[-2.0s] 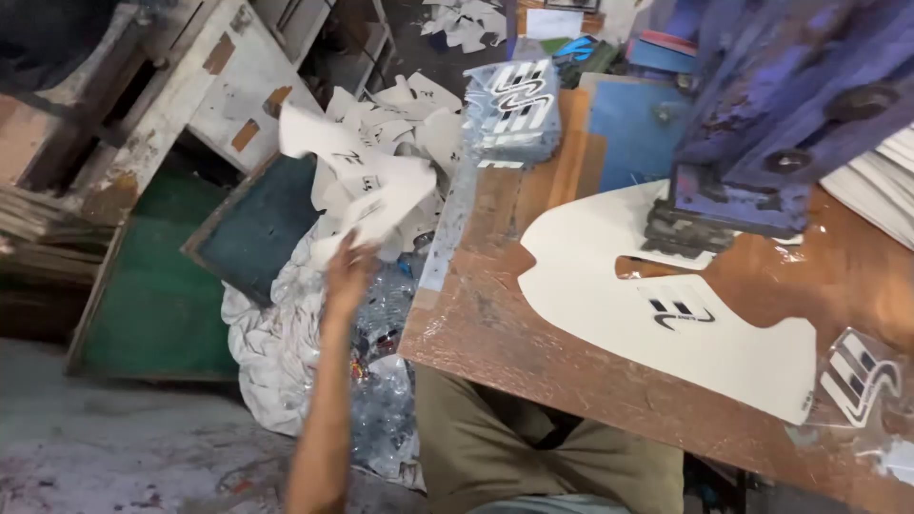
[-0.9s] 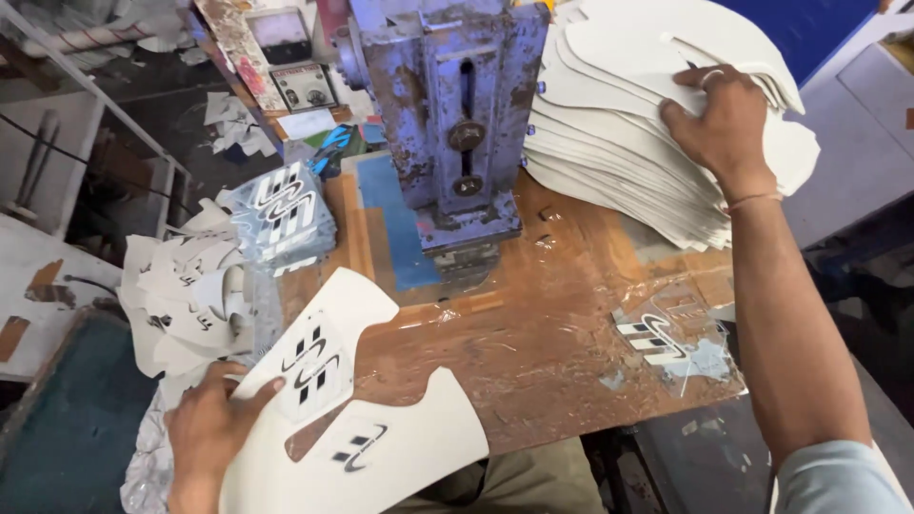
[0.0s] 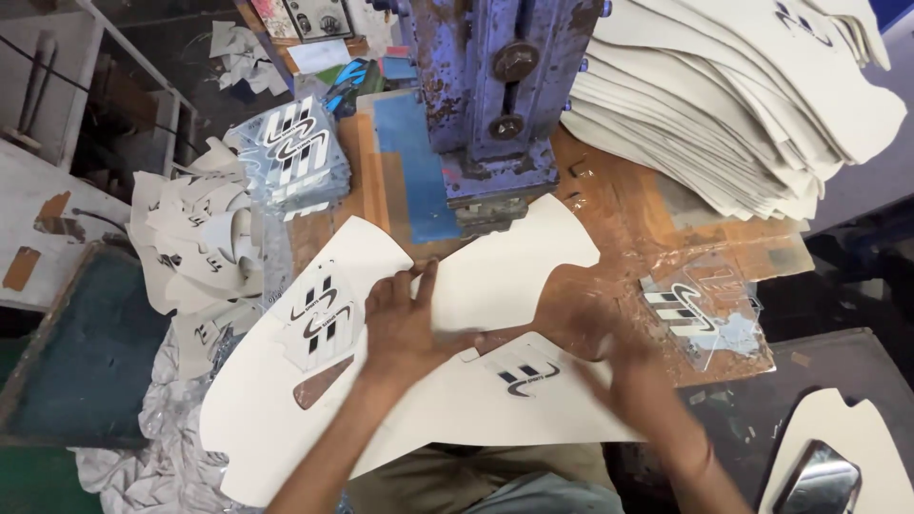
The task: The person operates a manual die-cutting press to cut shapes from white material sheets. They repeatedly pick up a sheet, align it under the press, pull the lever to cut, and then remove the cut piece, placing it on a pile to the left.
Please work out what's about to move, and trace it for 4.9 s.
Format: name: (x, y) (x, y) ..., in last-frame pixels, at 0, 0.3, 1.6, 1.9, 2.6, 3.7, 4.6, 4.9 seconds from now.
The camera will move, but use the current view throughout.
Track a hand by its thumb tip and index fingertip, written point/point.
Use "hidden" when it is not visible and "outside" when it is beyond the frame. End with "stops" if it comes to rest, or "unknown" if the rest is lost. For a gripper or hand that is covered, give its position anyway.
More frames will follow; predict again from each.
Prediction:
white shoe-upper sheet: (464, 343) (466, 298) (453, 292) (451, 292) (453, 287) (442, 293) (440, 287) (446, 285)
clear logo transfer film: (685, 307) (685, 307) (498, 331) (483, 256) (502, 243) (496, 226) (488, 235) (490, 236)
left hand: (483, 342)/(437, 264) (464, 270)/(421, 200) (470, 301)/(450, 249) (461, 305)/(449, 252) (470, 299)/(433, 247) (467, 292)/(423, 225) (466, 287)/(443, 242) (465, 289)/(444, 243)
right hand: (571, 360)/(586, 311) (531, 250)/(548, 203) (525, 304)/(528, 308) (510, 243)/(503, 233) (543, 236)/(534, 220) (533, 221)/(530, 208) (519, 231)/(523, 211) (521, 232)/(523, 213)

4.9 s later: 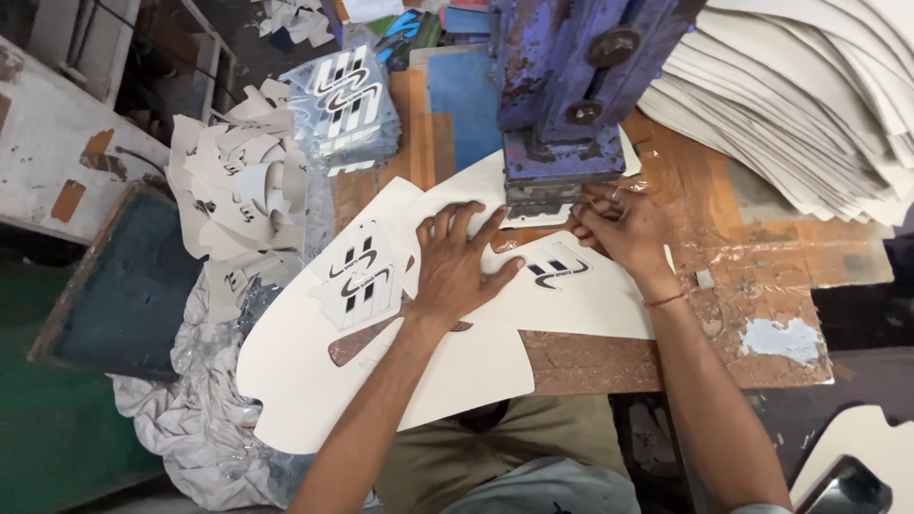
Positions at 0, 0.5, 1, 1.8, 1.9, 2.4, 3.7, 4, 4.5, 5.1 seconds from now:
white shoe-upper sheet: (346, 347) (346, 347) (389, 360) (418, 357) (417, 354) (399, 355) hidden hidden hidden hidden
white shoe-upper sheet: (507, 260) (511, 262) (515, 257) (515, 257) (515, 257) (515, 257) (505, 274) (400, 324) (366, 340) (336, 352)
white shoe-upper sheet: hidden hidden hidden hidden hidden hidden outside outside outside (534, 328)
clear logo transfer film: (357, 276) (357, 276) (357, 276) (418, 296) (380, 401) (570, 348) (766, 294) stops
clear logo transfer film: (543, 211) (541, 213) hidden hidden hidden hidden (359, 285) stops
left hand: (520, 265)/(502, 215) (517, 268)/(498, 216) (338, 292)/(310, 269) (410, 325)/(416, 317) (394, 432)/(395, 427) (484, 358)/(464, 295) (504, 185)/(487, 165) (368, 271)/(344, 258) (425, 295)/(390, 245) (538, 321)/(500, 245)
right hand: (580, 211)/(583, 190) (582, 212)/(584, 190) (607, 315)/(605, 290) (451, 266)/(431, 230) (448, 264)/(430, 231) (604, 344)/(600, 330) (722, 293)/(734, 298) outside outside (638, 329)/(647, 304)

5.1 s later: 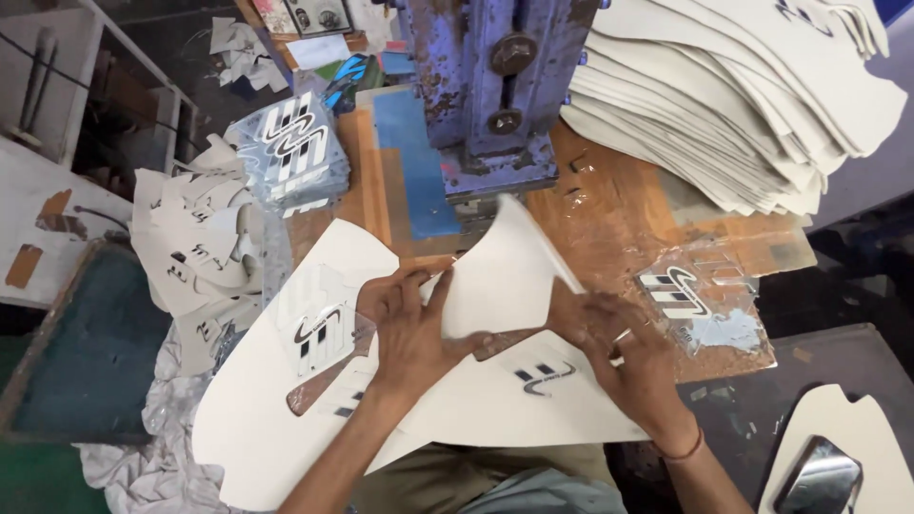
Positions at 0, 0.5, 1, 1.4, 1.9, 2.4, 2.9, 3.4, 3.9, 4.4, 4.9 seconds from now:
white shoe-upper sheet: (293, 393) (293, 393) (293, 393) (293, 393) (293, 393) (293, 393) (293, 393) (293, 393) (293, 393) (328, 384) (373, 369)
white shoe-upper sheet: (478, 350) (463, 294) (467, 279) (451, 288) (423, 281) (420, 285) (414, 284) (421, 279) (428, 280) (401, 291) (401, 291)
clear logo transfer film: (676, 291) (676, 291) (676, 291) (752, 307) (434, 296) (483, 221) (482, 227) (480, 231) (482, 234) hidden hidden
clear logo transfer film: (320, 328) (320, 328) (320, 328) (320, 328) (320, 328) (320, 328) (320, 328) (320, 328) (320, 328) (320, 328) (389, 298)
left hand: (487, 342)/(444, 271) (462, 275)/(418, 206) (470, 253)/(427, 198) (471, 297)/(446, 246) (460, 295)/(442, 242) (466, 292)/(439, 243) (466, 289)/(440, 238) (466, 288)/(439, 240) (464, 291)/(438, 242) (287, 320)/(262, 314) (359, 274)/(367, 260)
right hand: (580, 340)/(585, 315) (527, 250)/(546, 199) (553, 238)/(570, 206) (778, 331)/(777, 341) (478, 276)/(470, 254) (530, 210)/(525, 201) (524, 221)/(522, 206) (520, 221)/(518, 205) (517, 225)/(517, 212) (549, 317)/(542, 291) (383, 287)/(393, 282)

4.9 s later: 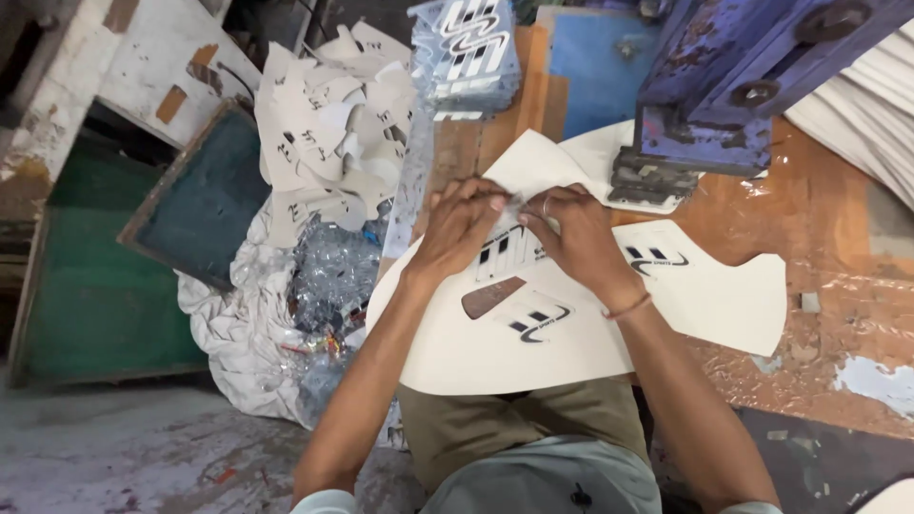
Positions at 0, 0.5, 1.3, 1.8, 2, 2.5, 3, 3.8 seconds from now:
white shoe-upper sheet: (486, 300) (489, 291) (323, 119) stops
white shoe-upper sheet: (614, 243) (614, 243) (614, 243) (614, 243) (614, 243) (585, 247) (447, 295) (406, 298)
white shoe-upper sheet: hidden hidden hidden hidden hidden outside outside (600, 309)
clear logo transfer film: (510, 236) (634, 397) hidden hidden hidden hidden hidden hidden
clear logo transfer film: (471, 43) (471, 43) (470, 31) (468, 8) (627, 238) (864, 326) stops
left hand: (504, 202)/(508, 191) (497, 278)/(475, 193) (491, 80)/(461, 26) (441, 49)/(444, 33) (570, 271)/(600, 251) (599, 158)/(587, 128) (422, 235)/(395, 222) (600, 306)/(584, 220)
right hand: (523, 223)/(532, 221) (660, 431)/(665, 415) (719, 331)/(724, 320) (707, 319)/(718, 311) (693, 303)/(677, 282) outside outside (681, 369)/(696, 328)

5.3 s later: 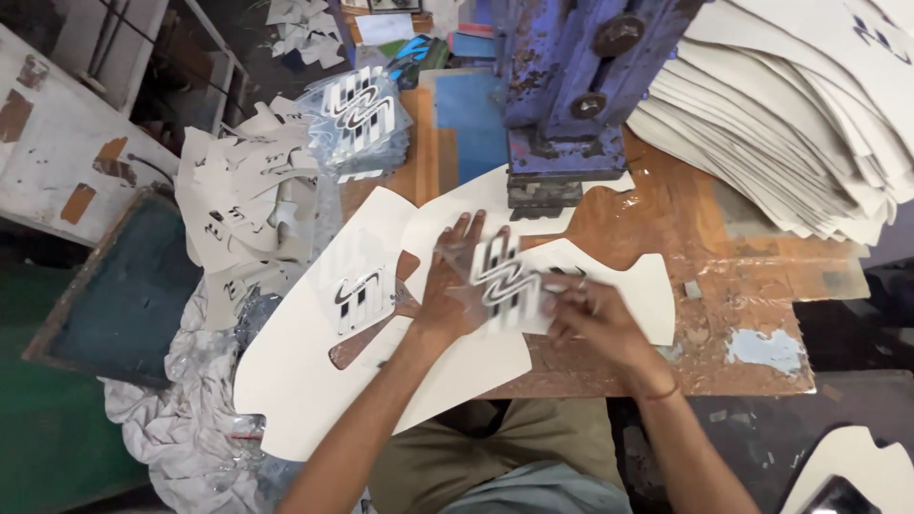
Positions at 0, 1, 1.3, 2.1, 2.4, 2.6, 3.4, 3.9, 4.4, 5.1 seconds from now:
white shoe-upper sheet: (340, 354) (340, 354) (340, 354) (405, 331) (406, 373) (432, 352) (406, 347) (260, 188) (251, 196) (251, 196)
clear logo transfer film: (358, 290) (358, 290) (358, 290) (358, 290) (358, 290) (443, 290) (522, 434) hidden hidden hidden
clear logo transfer film: (503, 281) (538, 222) (536, 223) hidden hidden hidden hidden hidden hidden hidden
clear logo transfer film: hidden hidden hidden hidden hidden hidden (377, 110) (377, 110) (376, 103) (550, 282)
left hand: (507, 284)/(499, 239) (517, 275)/(496, 225) (517, 275)/(496, 224) (381, 262)/(342, 242) (420, 310)/(401, 273) (434, 277)/(410, 236) (377, 335)/(318, 280) (310, 236)/(274, 216) (397, 140)/(399, 130) (521, 334)/(536, 304)
right hand: (562, 304)/(551, 280) (571, 225)/(574, 210) (568, 225)/(572, 211) unknown

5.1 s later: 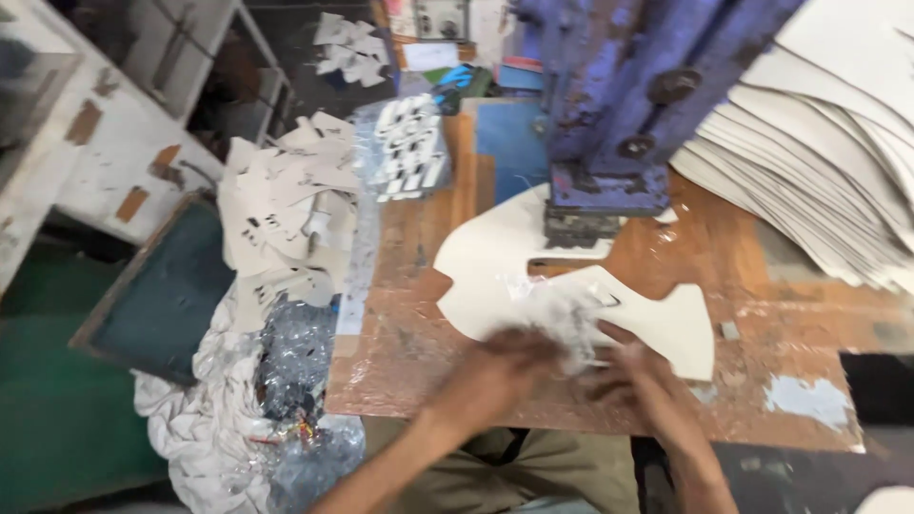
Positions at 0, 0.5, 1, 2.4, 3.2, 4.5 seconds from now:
white shoe-upper sheet: (531, 286) (538, 310) (390, 370) (345, 378) stops
white shoe-upper sheet: hidden (902, 80) outside (527, 299) stops
clear logo transfer film: (564, 317) (762, 345) (762, 345) (762, 345) (825, 401) (563, 255)
left hand: (531, 367)/(549, 338) (528, 227)/(516, 205) (362, 320)/(317, 291) (537, 270)/(497, 205) (538, 311)/(529, 264) (542, 307)/(524, 252)
right hand: (632, 351)/(611, 334) (899, 283)/outside outside (614, 266)/(641, 236) (862, 420)/(860, 418) (596, 257)/(601, 244)

